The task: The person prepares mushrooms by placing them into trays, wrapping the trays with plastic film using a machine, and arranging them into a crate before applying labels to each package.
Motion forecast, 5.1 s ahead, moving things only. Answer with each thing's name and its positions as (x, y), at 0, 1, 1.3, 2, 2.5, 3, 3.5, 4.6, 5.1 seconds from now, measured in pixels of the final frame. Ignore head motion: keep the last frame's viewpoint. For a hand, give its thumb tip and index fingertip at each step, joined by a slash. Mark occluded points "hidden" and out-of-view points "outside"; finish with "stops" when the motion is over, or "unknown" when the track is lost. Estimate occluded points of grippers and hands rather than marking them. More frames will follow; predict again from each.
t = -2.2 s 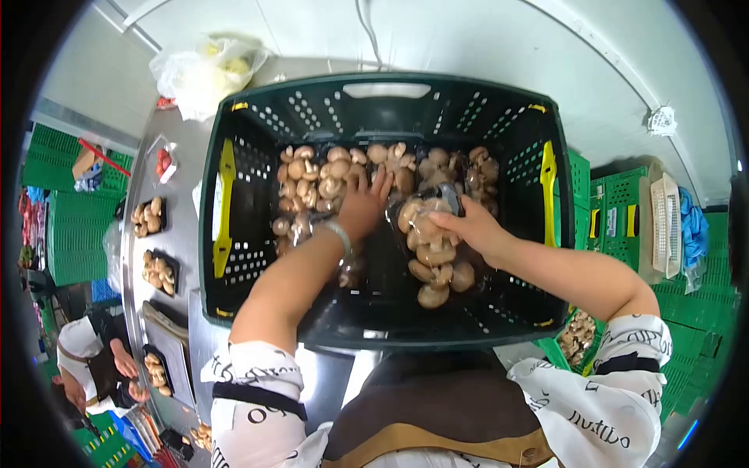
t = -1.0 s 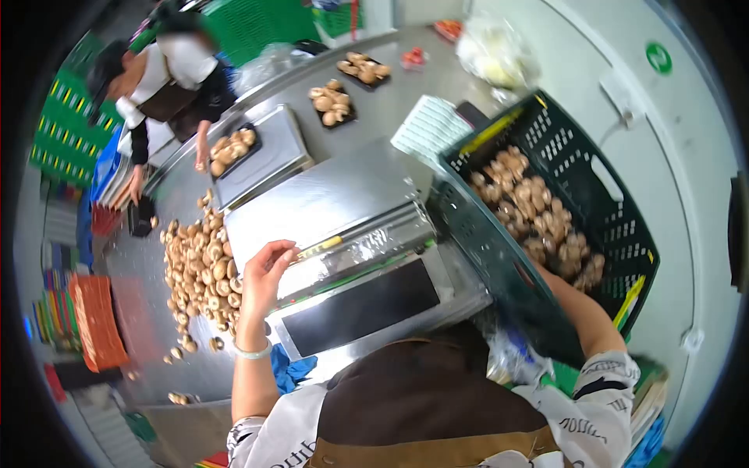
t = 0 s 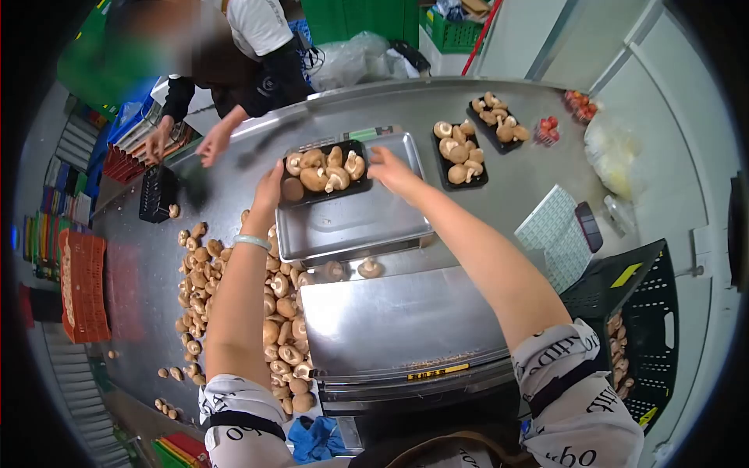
black tray of mushrooms: (325, 171) (442, 325) (442, 325) (442, 325) (448, 373) (455, 437) (448, 427) outside (654, 427)
clear plastic film: hidden (454, 390) (449, 391) (451, 315) (456, 380) (462, 446) (452, 436) outside (657, 433)
left hand: (279, 163)/(285, 171) (382, 372)/(373, 348) (368, 399)/(355, 398) (390, 304)/(387, 305) (404, 365)/(401, 365) (416, 431)/(411, 433) (386, 429)/(379, 428) (546, 466)/(552, 455) (624, 414)/(631, 409)
right hand: (364, 173)/(371, 150) (512, 349)/(515, 319) (514, 368)/(524, 364) (500, 278)/(501, 278) (492, 355)/(493, 347) (501, 421)/(499, 415) (504, 415)/(506, 410) outside/(550, 467) unknown

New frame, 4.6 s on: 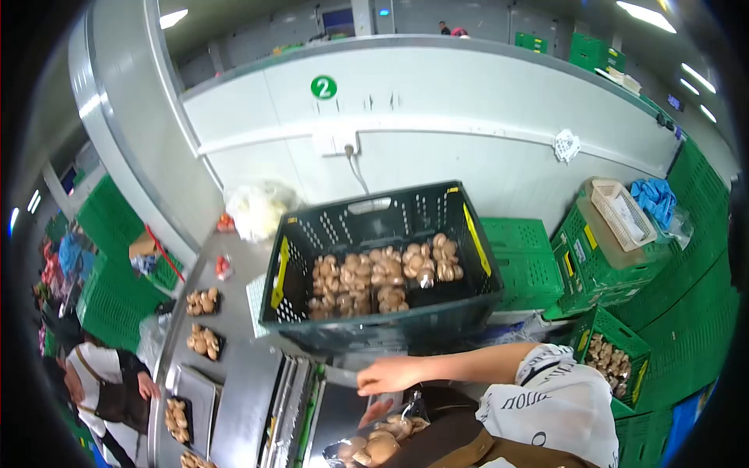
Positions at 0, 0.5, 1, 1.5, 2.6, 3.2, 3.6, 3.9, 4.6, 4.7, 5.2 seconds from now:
black tray of mushrooms: (380, 441) (424, 238) (430, 294) (427, 310) hidden hidden hidden hidden hidden hidden hidden
black tray of mushrooms: (178, 419) (178, 419) (178, 419) (178, 419) (178, 419) (178, 419) (180, 407) (211, 408) (222, 407) stops
brown mushroom: hidden hidden hidden hidden hidden hidden hidden (187, 413) (206, 387) (201, 386) (235, 405)
clear plastic film: (380, 441) (422, 236) (428, 290) (425, 306) hidden hidden hidden hidden hidden hidden hidden
left hand: (380, 395)/(377, 384) (357, 305)/(359, 294) (387, 317)/(402, 311) (381, 314)/(397, 307) (225, 466)/(227, 463) (166, 433)/(179, 437) (171, 425)/(176, 425) (201, 431)/(204, 431) (209, 393)/(202, 383) (205, 392)/(197, 383) (217, 419)/(207, 414)
right hand: (367, 405)/(361, 399) (434, 209)/(432, 211) (420, 272)/(433, 265) (427, 292)/(439, 290) (287, 390)/(287, 383) (172, 398)/(177, 385) (180, 400)/(177, 383) (214, 400)/(209, 381) (234, 392)/(223, 374) (240, 402)/(225, 388) (246, 409)/(227, 400)

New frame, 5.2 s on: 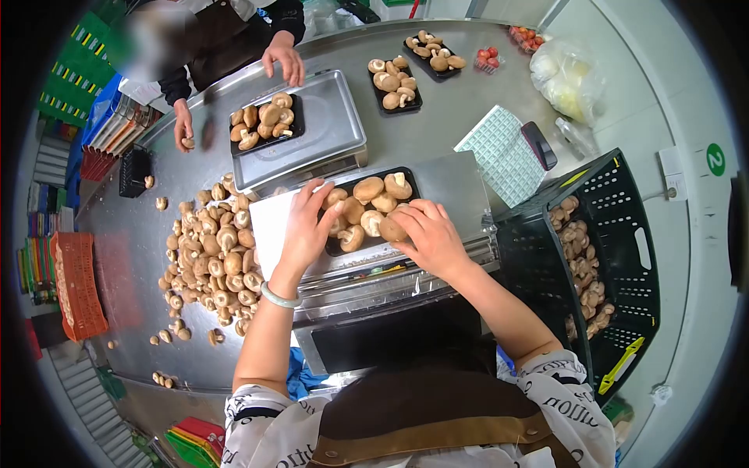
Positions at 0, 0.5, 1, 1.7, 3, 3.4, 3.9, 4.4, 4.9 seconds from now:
black tray of mushrooms: (367, 211) (367, 213) (362, 213) (377, 227) (384, 256) (399, 304) (408, 341) (424, 358) (452, 376)
brown mushroom: (394, 228) (391, 238) (386, 209) (399, 224) hidden hidden hidden hidden hidden
clear plastic film: hidden hidden hidden (389, 295) (382, 251) (407, 319) (411, 345) (434, 364) (461, 382)
left hand: (340, 209)/(330, 185) (377, 237)/(376, 229) (342, 227)/(311, 187) (287, 255)/(273, 239) (339, 229)/(341, 232) (332, 292)/(336, 295) (367, 326)/(359, 331) (349, 345)/(344, 345) (447, 362)/(450, 339)
right hand: (398, 244)/(395, 216) (392, 254)/(394, 217) (391, 226)/(392, 195) (454, 229)/(459, 207) (411, 212)/(411, 208) (450, 262)/(450, 266) (440, 304)/(444, 305) (497, 341)/(500, 336) (460, 364)/(454, 364)

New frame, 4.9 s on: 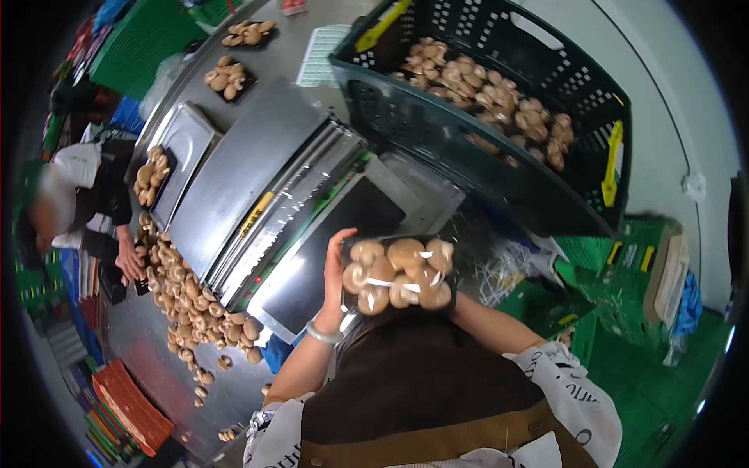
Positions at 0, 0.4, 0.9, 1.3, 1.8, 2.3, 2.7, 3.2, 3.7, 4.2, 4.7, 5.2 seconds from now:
black tray of mushrooms: (398, 275) (461, 332) (662, 136) (587, 161) (559, 175) (540, 144) hidden hidden hidden hidden hidden hidden
sheet of green labels: (323, 55) (323, 55) (323, 55) (323, 55) (323, 55) (323, 55) (323, 55) (323, 55) (323, 55) (350, 67) (277, 17) (232, 66)
clear plastic film: (398, 275) (452, 330) (639, 138) (574, 171) (549, 185) (537, 154) hidden hidden hidden hidden hidden hidden
left hand: (361, 259)/(350, 234) (439, 310)/(453, 269) (547, 126)/(549, 114) (516, 172)/(522, 172) (503, 175)/(520, 181) (493, 106)/(496, 76) (272, 352)/(259, 351) (263, 380)/(272, 382) (271, 366)/(262, 364) (195, 247)/(186, 239) (211, 160)/(202, 145) (159, 63)/(143, 55)
right hand: (407, 260)/(400, 263) (469, 294)/(453, 281) (664, 172)/(663, 132) (572, 166)/(556, 140) (549, 167)/(546, 154) (530, 153)/(524, 137) (309, 337)/(301, 326) (284, 385)/(284, 371) (186, 119)/(196, 110) (338, 34)/(330, 24) outside (250, 2)/outside

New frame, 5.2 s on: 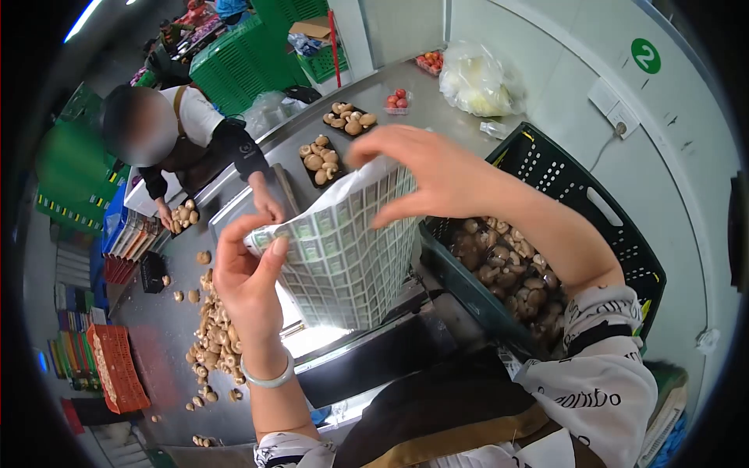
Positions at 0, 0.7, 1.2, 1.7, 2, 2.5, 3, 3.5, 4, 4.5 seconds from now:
sheet of green labels: (345, 252) (372, 348) (397, 353) (423, 360) (427, 366) (395, 364) (398, 359) (419, 367) (429, 371) (429, 384)
row of small green labels: hidden hidden (392, 342) (412, 330) (460, 284) (500, 239) (514, 253) (545, 290) (567, 305) hidden
left hand: (284, 241)/(265, 217) (326, 355)/(314, 334) (363, 347)/(355, 346) (393, 344)/(390, 333) (388, 340)/(391, 341) (326, 338)/(326, 358) (336, 337)/(339, 353) (364, 333)/(363, 349) (381, 341)/(376, 355) (364, 343)/(370, 353)
right hand: (376, 219)/(358, 170) (414, 341)/(425, 323) (434, 350)/(448, 338) (425, 344)/(436, 306) (414, 335)/(414, 327) (486, 230)/(489, 226) (507, 245)/(502, 239) (537, 286)/(537, 274) (557, 302)/(556, 290) (586, 330)/(583, 318)

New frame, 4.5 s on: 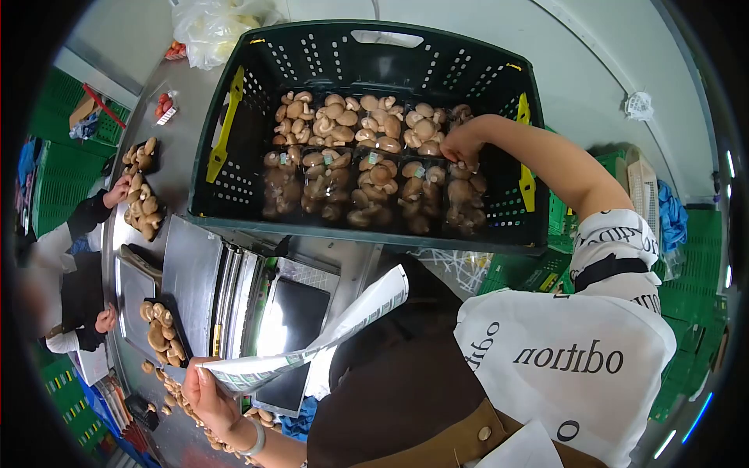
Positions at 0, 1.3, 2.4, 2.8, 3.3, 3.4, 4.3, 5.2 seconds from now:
sheet of green labels: (310, 347) (307, 311) (285, 280) (281, 275) (276, 274) (276, 275) (283, 271) (252, 256)
row of small green labels: hidden (288, 280) (395, 104) (475, 121) (475, 117) (477, 116) (474, 116) (444, 104)
left hand: (194, 366)/(215, 367) (256, 316)/(245, 315) (217, 294)/(220, 295) (215, 291)/(218, 292) (212, 292)/(214, 296) (212, 291)/(214, 294) (220, 290)/(221, 293) (178, 265)/(180, 265)
right hand: (468, 168)/(454, 158) (328, 273)/(334, 258) (380, 101)/(382, 98) (462, 120)/(461, 119) (466, 114)/(468, 109) (467, 116)/(466, 111) (478, 113)/(480, 109) (438, 101)/(437, 97)

